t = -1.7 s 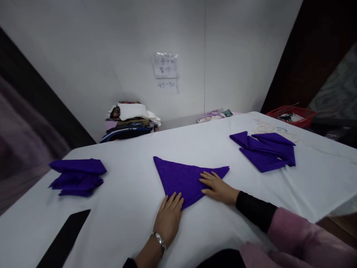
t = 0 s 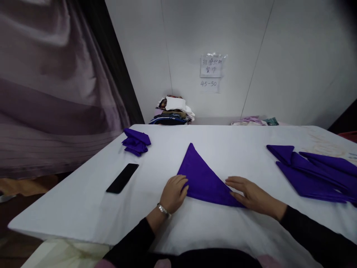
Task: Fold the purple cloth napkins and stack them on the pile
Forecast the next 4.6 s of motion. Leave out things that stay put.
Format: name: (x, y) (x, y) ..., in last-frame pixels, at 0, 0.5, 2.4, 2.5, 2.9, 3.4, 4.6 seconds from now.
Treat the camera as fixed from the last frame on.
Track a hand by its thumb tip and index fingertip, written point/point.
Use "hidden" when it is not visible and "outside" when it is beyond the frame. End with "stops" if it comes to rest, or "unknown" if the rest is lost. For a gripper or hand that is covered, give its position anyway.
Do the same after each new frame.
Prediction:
purple cloth napkin: (201, 180) (201, 183) (207, 189) (203, 185) stops
right hand: (231, 194)/(222, 184) (185, 168)/(184, 159) (188, 143)/(186, 139) (188, 144)/(186, 139) (188, 144)/(186, 139) (180, 156)/(181, 148) (183, 166)/(183, 156)

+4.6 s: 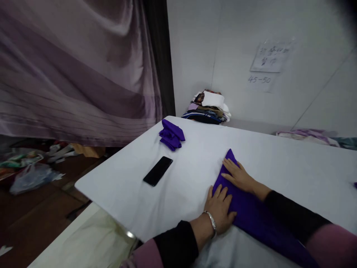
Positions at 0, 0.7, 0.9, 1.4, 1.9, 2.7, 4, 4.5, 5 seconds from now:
purple cloth napkin: (248, 207) (242, 196) (247, 198) (250, 194) (247, 192) (244, 195) (249, 205) (256, 211) (251, 194)
left hand: (239, 215)/(234, 195) (233, 207)/(231, 192) (235, 206)/(232, 192) (258, 231)/(262, 227) (256, 228)/(258, 225) (245, 225)/(258, 222) (230, 215)/(242, 211) (221, 221)/(236, 219) (220, 217)/(225, 205)
right hand: (222, 175)/(221, 161) outside/(287, 239) outside/(325, 249) outside/(331, 262) outside/(323, 262) outside/(307, 259) outside/(301, 258) outside/(312, 256) (270, 167)/(259, 161)

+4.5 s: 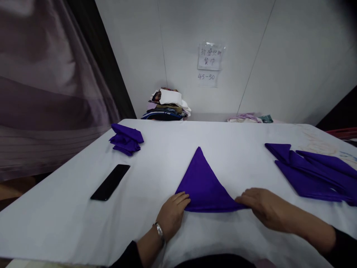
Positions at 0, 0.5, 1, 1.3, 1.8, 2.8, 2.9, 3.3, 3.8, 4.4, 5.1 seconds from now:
purple cloth napkin: (204, 188) (200, 175) (196, 178) stops
left hand: (179, 208)/(192, 201) (177, 206)/(181, 193) (174, 199)/(174, 193) (172, 197)/(174, 193) (172, 199)/(176, 198) (173, 201)/(176, 202) (173, 202)/(176, 203) (173, 200)/(176, 198) (172, 199)/(176, 194) (178, 196)/(178, 203) (177, 199)/(176, 203)
right hand: (252, 204)/(234, 204) (211, 149)/(204, 146) (199, 152)/(197, 148) (198, 151)/(195, 145) (196, 150)/(195, 144) (196, 147)/(196, 142) (194, 147)/(193, 143) (193, 163)/(185, 160) (192, 166)/(190, 167) (193, 166)/(191, 167) (189, 164)/(190, 163)

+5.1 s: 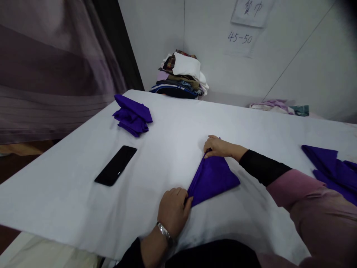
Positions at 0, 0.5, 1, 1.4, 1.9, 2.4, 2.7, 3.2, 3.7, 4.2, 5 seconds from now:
purple cloth napkin: (213, 177) (213, 177) (213, 175) (213, 177) (212, 177) (212, 177) (216, 176) (225, 152) (217, 171) stops
left hand: (189, 197)/(188, 201) (188, 197)/(187, 202) (186, 196)/(193, 185) (186, 195)/(192, 186) (186, 195)/(189, 185) (186, 194)/(188, 187) (188, 195)/(188, 196) (186, 167)/(190, 166) (176, 183)/(180, 179) (174, 180)/(178, 178) (177, 177)/(181, 173)
right hand: (205, 158)/(206, 156) (205, 153)/(203, 149) (212, 138)/(210, 133) (205, 163)/(197, 151) (208, 149)/(200, 142) (214, 146)/(211, 146) (231, 142)/(228, 144) (270, 164)/(260, 165) (257, 187)/(247, 183) (257, 188)/(249, 182) (259, 189)/(247, 184)

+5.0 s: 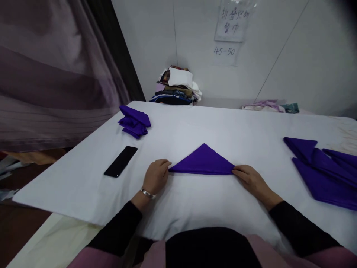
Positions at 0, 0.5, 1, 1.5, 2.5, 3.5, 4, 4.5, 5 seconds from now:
left hand: (169, 168)/(173, 164) (203, 185)/(205, 167) (201, 184)/(205, 167) (203, 184)/(206, 166) (210, 190)/(209, 168) (193, 173)/(197, 166) (170, 171)/(174, 169) (168, 170)/(172, 168) (165, 170)/(164, 173)
right hand: (239, 174)/(230, 172) (240, 176)/(232, 171) (194, 182)/(195, 162) (223, 183)/(224, 165) (226, 186)/(224, 170) stops

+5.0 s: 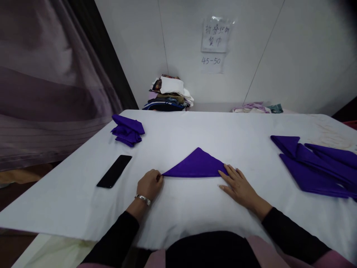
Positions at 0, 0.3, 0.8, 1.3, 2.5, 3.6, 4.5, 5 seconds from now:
purple cloth napkin: (198, 165) (198, 165) (198, 164) (198, 162) (214, 166) (219, 163) (217, 169) (216, 165)
left hand: (160, 176)/(160, 179) (169, 172)/(173, 165) (193, 180)/(195, 171) (195, 171)/(202, 166) (203, 149)/(205, 148) (244, 187)/(247, 180) (226, 169)/(226, 168) (212, 181)/(205, 161)
right hand: (221, 187)/(218, 171) (221, 187)/(218, 171) (222, 186)/(218, 171) (224, 180)/(220, 170) (242, 167)/(234, 163) (243, 175)/(231, 172) (223, 162)/(223, 163) (215, 155)/(212, 151)

